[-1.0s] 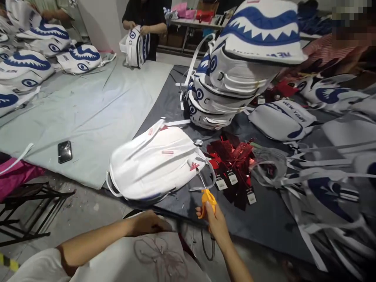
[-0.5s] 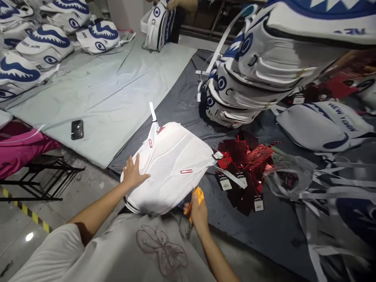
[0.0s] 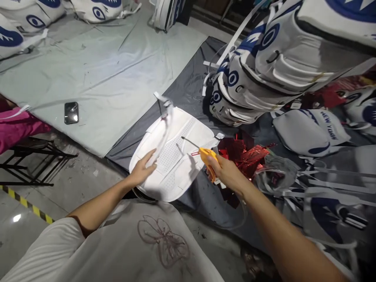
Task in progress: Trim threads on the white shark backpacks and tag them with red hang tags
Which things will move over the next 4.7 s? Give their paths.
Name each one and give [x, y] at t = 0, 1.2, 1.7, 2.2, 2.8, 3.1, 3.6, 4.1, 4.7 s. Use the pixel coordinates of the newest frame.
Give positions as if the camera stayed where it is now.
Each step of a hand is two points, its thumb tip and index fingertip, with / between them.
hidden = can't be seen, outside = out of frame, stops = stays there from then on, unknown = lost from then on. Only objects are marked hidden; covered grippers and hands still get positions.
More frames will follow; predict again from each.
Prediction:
orange air blow gun: [207, 157] [197, 141] [195, 162] [211, 176] [233, 195] [192, 221] [175, 206] [182, 194] [156, 231]
white shark backpack: [173, 155] [171, 151] [170, 153] [172, 151] [175, 152] stops
left hand: [153, 159]/[153, 148] [143, 149]/[150, 159] [162, 171]/[162, 158] [177, 173]/[179, 162] [182, 174]/[181, 158] [137, 160]/[138, 160] [145, 150]/[152, 158] [149, 149]/[156, 155] [151, 168]/[151, 158]
right hand: [212, 152]/[209, 157] [194, 148]/[199, 156] [197, 152]/[208, 161] unknown

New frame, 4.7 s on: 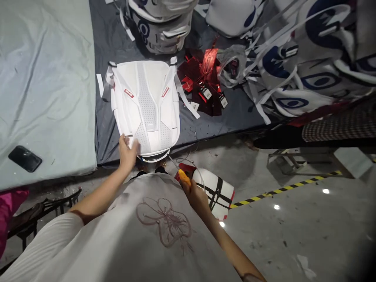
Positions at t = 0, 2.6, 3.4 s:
orange air blow gun: [184, 179] hidden [193, 138]
white shark backpack: [146, 108] [165, 98] [168, 104]
left hand: [141, 139]/[135, 133] [168, 101]/[169, 105] [166, 92]/[164, 99]

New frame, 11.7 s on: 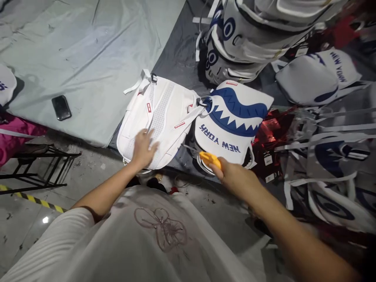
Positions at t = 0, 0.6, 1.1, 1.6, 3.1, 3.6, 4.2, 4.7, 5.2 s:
orange air blow gun: [210, 161] [171, 172] [177, 170] hidden [174, 173] [177, 168] [153, 177] [185, 172] [171, 177]
white shark backpack: [157, 123] [157, 123] [159, 123] [152, 121] [146, 130] [150, 123] [143, 120] [143, 125] [150, 125]
left hand: [154, 142]/[152, 135] [128, 129]/[137, 136] [126, 125]/[139, 132] [130, 128]/[138, 133] [130, 170]/[138, 154] [156, 139]/[156, 141] [146, 116]/[144, 119] [147, 111]/[144, 118] [158, 111]/[151, 117]
right hand: [205, 170]/[209, 170] [169, 175]/[174, 176] [171, 170]/[176, 172] unknown

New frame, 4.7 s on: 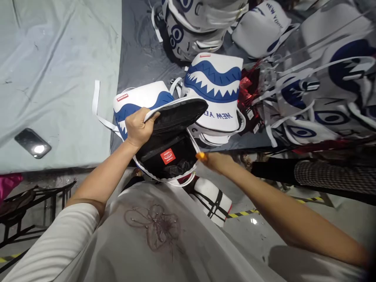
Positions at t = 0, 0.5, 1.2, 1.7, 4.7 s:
orange air blow gun: [201, 157] [190, 167] [177, 152] [177, 148] [181, 159]
white shark backpack: [156, 129] [166, 127] [165, 126] [181, 122] hidden
left hand: [158, 113]/[152, 122] [172, 109]/[160, 118] [172, 107]/[157, 119] [186, 120]/[172, 126] unknown
right hand: [194, 155]/[201, 159] [188, 171]/[193, 172] [180, 157]/[185, 152] [177, 154]/[180, 147] [181, 160]/[183, 155]

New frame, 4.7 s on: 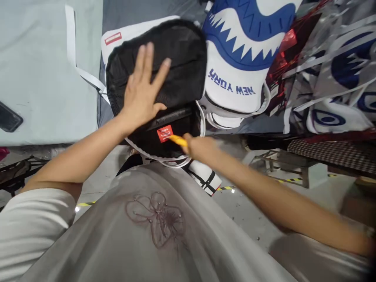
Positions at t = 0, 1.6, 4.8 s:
orange air blow gun: [179, 141] [225, 168] [183, 154]
white shark backpack: hidden [167, 95] [262, 20]
right hand: [180, 142]/[183, 137] [215, 171]/[220, 173] [180, 149]/[177, 149]

